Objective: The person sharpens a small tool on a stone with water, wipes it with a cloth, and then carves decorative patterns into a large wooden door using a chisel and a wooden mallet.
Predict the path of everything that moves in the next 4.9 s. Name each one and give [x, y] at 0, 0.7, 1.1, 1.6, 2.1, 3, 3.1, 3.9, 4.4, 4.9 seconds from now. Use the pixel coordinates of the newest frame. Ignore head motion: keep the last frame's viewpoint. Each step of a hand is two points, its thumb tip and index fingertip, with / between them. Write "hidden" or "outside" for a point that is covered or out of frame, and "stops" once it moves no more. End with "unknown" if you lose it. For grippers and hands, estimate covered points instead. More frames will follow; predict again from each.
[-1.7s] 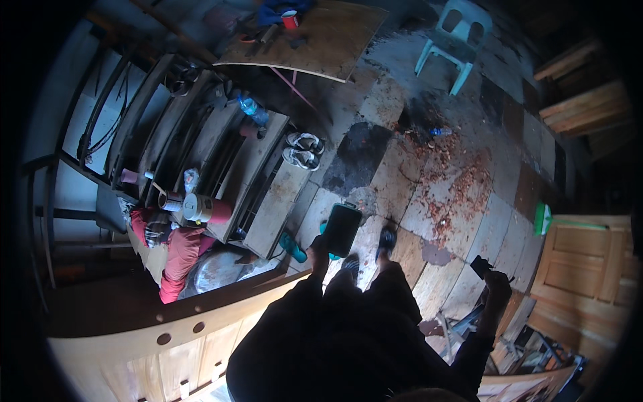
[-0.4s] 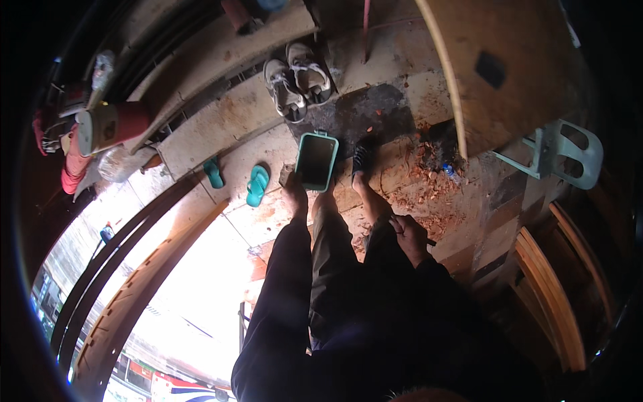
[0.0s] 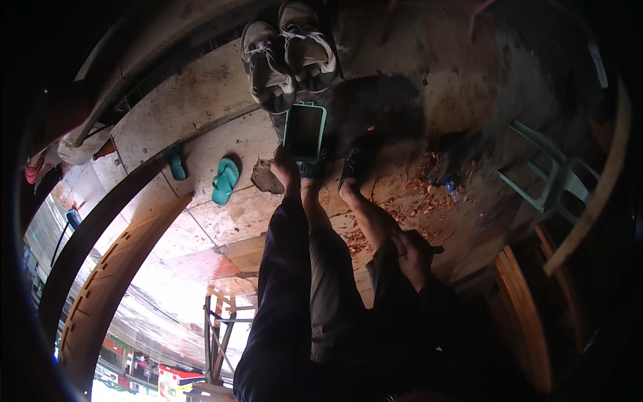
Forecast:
thin black-handled chisel: [420, 247] [421, 223] [470, 250] [529, 286] [592, 251] hidden hidden hidden hidden hidden
left hand: [286, 145]/[288, 146] [277, 99]/[274, 101] [326, 182]/[321, 177] [529, 306]/[528, 290] [602, 252]/[600, 248] unknown
right hand: [397, 238]/[397, 232] [403, 223]/[403, 215] [424, 232]/[429, 224] [524, 279]/[536, 258] [584, 250]/[591, 236] unknown

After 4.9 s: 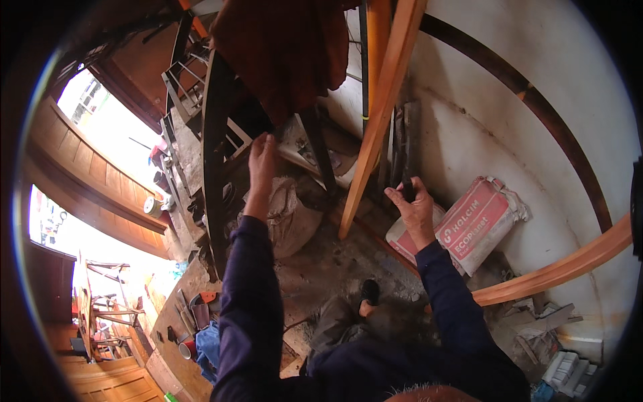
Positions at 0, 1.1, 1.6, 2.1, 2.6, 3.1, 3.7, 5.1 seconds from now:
thin black-handled chisel: [407, 183] [415, 212] [331, 90] [329, 92] [342, 71] [355, 52] hidden [358, 92]
rust-brown cloth: [284, 52] [280, 56] [274, 57] [275, 46] [259, 40] [268, 31] [259, 41] [262, 38]
left hand: [269, 137]/[269, 134] [340, 99]/[335, 91] [324, 97]/[327, 90] [310, 70]/[315, 67] [329, 74]/[320, 63] [330, 60]/[325, 63] [341, 59]/[342, 62] [330, 57]/[332, 50]
right hand: [393, 191]/[399, 189] [408, 222]/[413, 214] [338, 104]/[339, 84] [339, 101]/[339, 84] [334, 74]/[328, 78] [337, 50]/[331, 48] [350, 68]/[350, 65] [358, 83]/[353, 94]

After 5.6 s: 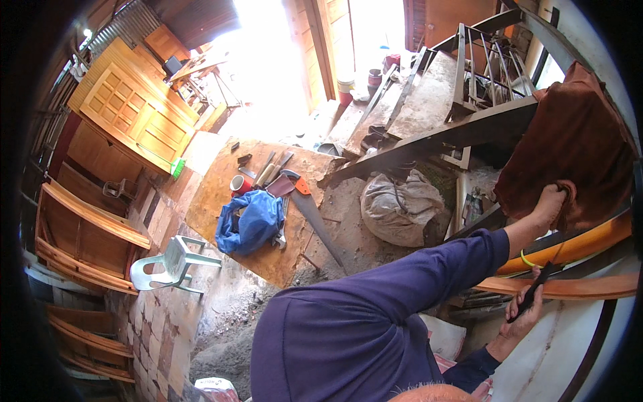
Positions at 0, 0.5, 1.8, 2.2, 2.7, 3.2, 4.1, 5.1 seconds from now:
thin black-handled chisel: [541, 278] [549, 262] [552, 263] [524, 257] [482, 317] [422, 254] [173, 212] [160, 256]
rust-brown cloth: [565, 151] [552, 149] [566, 169] [555, 158] [527, 180] [527, 180] [527, 180] hidden
left hand: [564, 201]/[569, 202] [565, 224]/[569, 223] [557, 219]/[561, 227] [557, 190]/[563, 195] [461, 270]/[461, 270] [304, 352]/[308, 346] [183, 276]/[193, 275] [164, 256]/[163, 259]
right hand: [545, 282]/[542, 266] [545, 262]/[560, 254] [545, 276]/[540, 265] [527, 276]/[511, 263] [475, 321]/[480, 308] [420, 259]/[419, 243] [174, 217]/[179, 219] [179, 222]/[181, 213]

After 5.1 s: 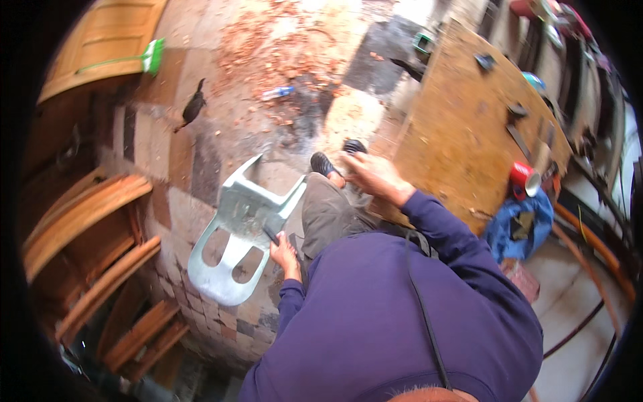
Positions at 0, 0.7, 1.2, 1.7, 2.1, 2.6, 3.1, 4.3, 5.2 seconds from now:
thin black-handled chisel: [270, 234] [204, 123] [183, 62] outside hidden hidden hidden hidden hidden
left hand: [281, 231]/[281, 236] [202, 126]/[214, 132] [187, 61]/[186, 67] outside/[164, 0] unknown
right hand: [347, 180]/[343, 157] [342, 146]/[345, 143] outside outside unknown

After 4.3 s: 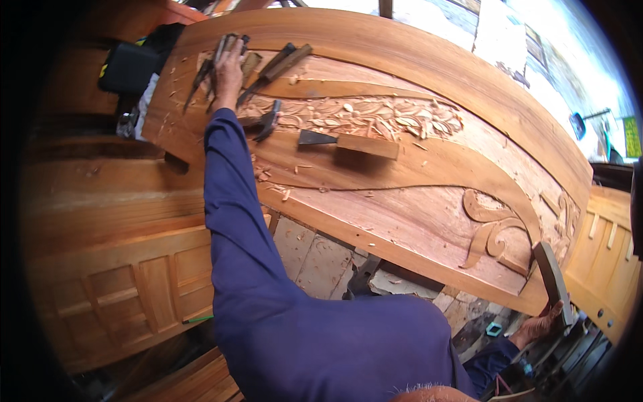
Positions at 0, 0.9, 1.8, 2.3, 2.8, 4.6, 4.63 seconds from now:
dark wooden club mallet: [553, 283] [557, 291] [395, 243] [393, 203] [393, 191] [491, 256] [497, 256]
left hand: [247, 54]/[248, 39] [395, 107]/[402, 86] [370, 256]/[393, 241] [383, 239]/[394, 207] [389, 220]/[394, 194] [453, 248]/[476, 240] [446, 232]/[467, 221]
right hand: [561, 304]/[567, 298] [553, 282]/[581, 289] [481, 279]/[504, 260] [494, 299]/[504, 289] [468, 295]/[484, 276] [467, 291]/[487, 270] [467, 292]/[487, 270]

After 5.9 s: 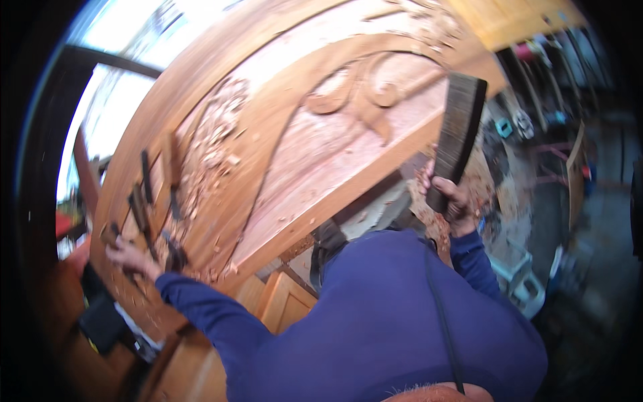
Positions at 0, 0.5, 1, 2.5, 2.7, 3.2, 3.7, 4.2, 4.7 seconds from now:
dark wooden club mallet: [457, 139] [484, 165] [500, 192] [508, 187] [503, 186] [491, 161] [502, 168] [499, 166] [520, 183]
flat chisel with tan wooden handle: [117, 247] [423, 154] [467, 132] [451, 131] [452, 131] [450, 127] [453, 124] [459, 137] [449, 129]
left hand: [116, 236]/[109, 244] [450, 176]/[451, 146] [485, 162]/[488, 139] [474, 159]/[477, 138] [476, 160]/[479, 137] [475, 158]/[478, 132] [478, 152]/[479, 126] [481, 168]/[490, 142] [475, 158]/[477, 134]
right hand: [436, 181]/[433, 149] [463, 187]/[461, 181] [483, 203]/[482, 200] [486, 196]/[490, 188] [471, 185]/[484, 178] [461, 180]/[472, 174] [468, 173]/[478, 166] [465, 180]/[468, 174] [498, 184]/[499, 179]

